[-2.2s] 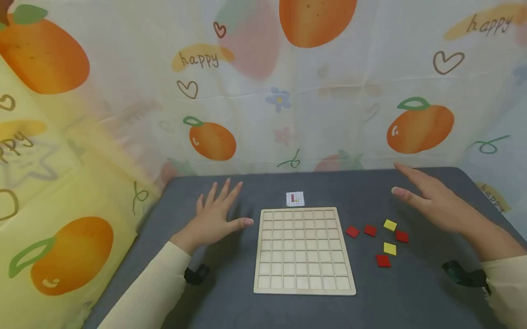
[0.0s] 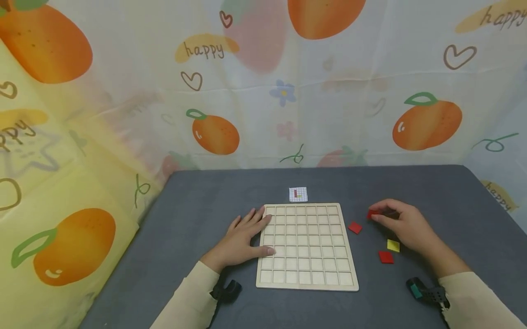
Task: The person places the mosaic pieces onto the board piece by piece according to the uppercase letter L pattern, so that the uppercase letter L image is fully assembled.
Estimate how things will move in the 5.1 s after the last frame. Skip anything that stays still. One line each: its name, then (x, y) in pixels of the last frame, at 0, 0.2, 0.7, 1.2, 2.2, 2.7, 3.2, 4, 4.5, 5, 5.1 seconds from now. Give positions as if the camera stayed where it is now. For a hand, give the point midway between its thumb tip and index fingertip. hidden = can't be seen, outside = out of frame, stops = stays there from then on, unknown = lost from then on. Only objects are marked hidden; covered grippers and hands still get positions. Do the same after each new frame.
red square tile: (372, 214) (364, 214) (337, 213) (309, 207) (291, 219) stops
right hand: (364, 213) (355, 214) (330, 212) (303, 208) (286, 217) (285, 219) (284, 210) (326, 188) (351, 197) (345, 220) (346, 222)

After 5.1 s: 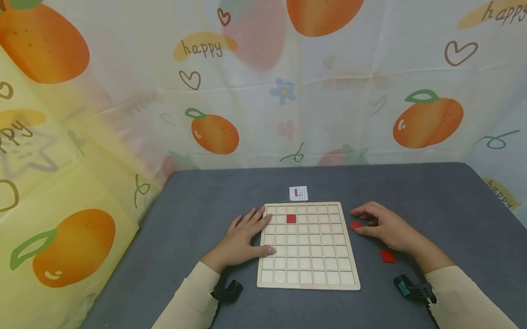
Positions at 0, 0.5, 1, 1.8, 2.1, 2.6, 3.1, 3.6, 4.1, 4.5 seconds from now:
red square tile: (356, 226) (355, 223) (350, 218) (319, 223) (308, 223) (296, 224) (291, 227) stops
right hand: (346, 221) (343, 222) (341, 217) (313, 224) (301, 223) (290, 221) (286, 224) (287, 225) (284, 225) (287, 212)

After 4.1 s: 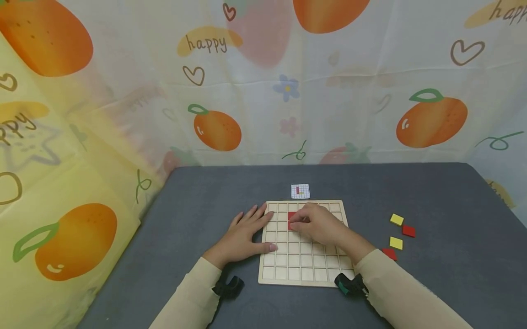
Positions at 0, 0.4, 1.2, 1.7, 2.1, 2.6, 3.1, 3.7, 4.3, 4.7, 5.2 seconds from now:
red square tile: (408, 231) (408, 231) (408, 231) (408, 231) (408, 231) (408, 231) (408, 231) (408, 225) (403, 216) (389, 219) (373, 220)
right hand: (285, 223) (289, 210) (330, 197) (371, 193) (403, 190) (407, 200) (397, 218) (397, 227) (391, 219) (382, 216) (365, 217)

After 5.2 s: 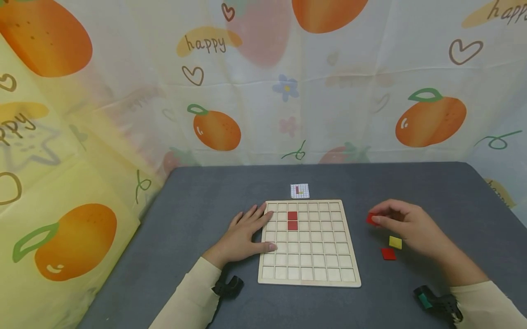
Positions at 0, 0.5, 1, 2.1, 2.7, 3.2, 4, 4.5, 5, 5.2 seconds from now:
red square tile: (372, 219) (344, 221) (314, 223) (292, 236) stops
right hand: (365, 216) (337, 219) (309, 223) (289, 233) (284, 231) (306, 213) (364, 208) (378, 225) (377, 247) (378, 249)

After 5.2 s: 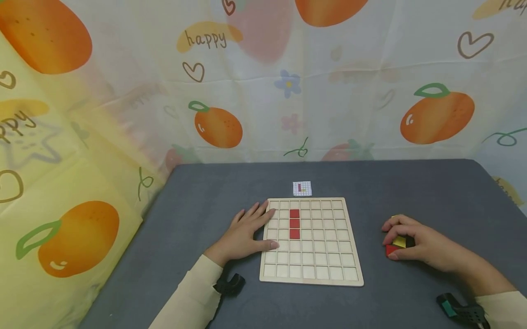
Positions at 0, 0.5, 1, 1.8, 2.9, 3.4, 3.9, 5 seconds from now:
red square tile: (391, 249) (390, 233) (375, 231) (328, 240) (295, 246) stops
right hand: (381, 248) (378, 232) (367, 228) (323, 237) (290, 242) (288, 246) (286, 235) (362, 201)

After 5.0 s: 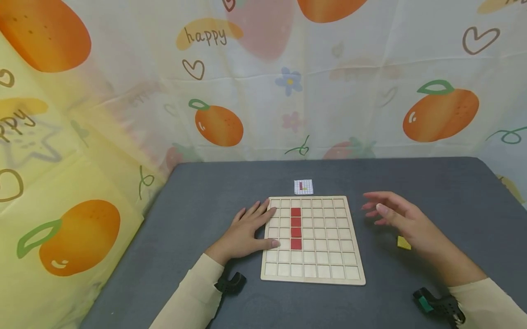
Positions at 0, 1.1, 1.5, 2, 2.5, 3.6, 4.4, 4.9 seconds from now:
yellow square tile: hidden (399, 217) (403, 218) (406, 217) (388, 216) (329, 239) (309, 244) (307, 244)
right hand: (364, 200) (392, 210) (391, 219) (390, 218) (378, 217) (323, 236) (305, 241) (305, 243)

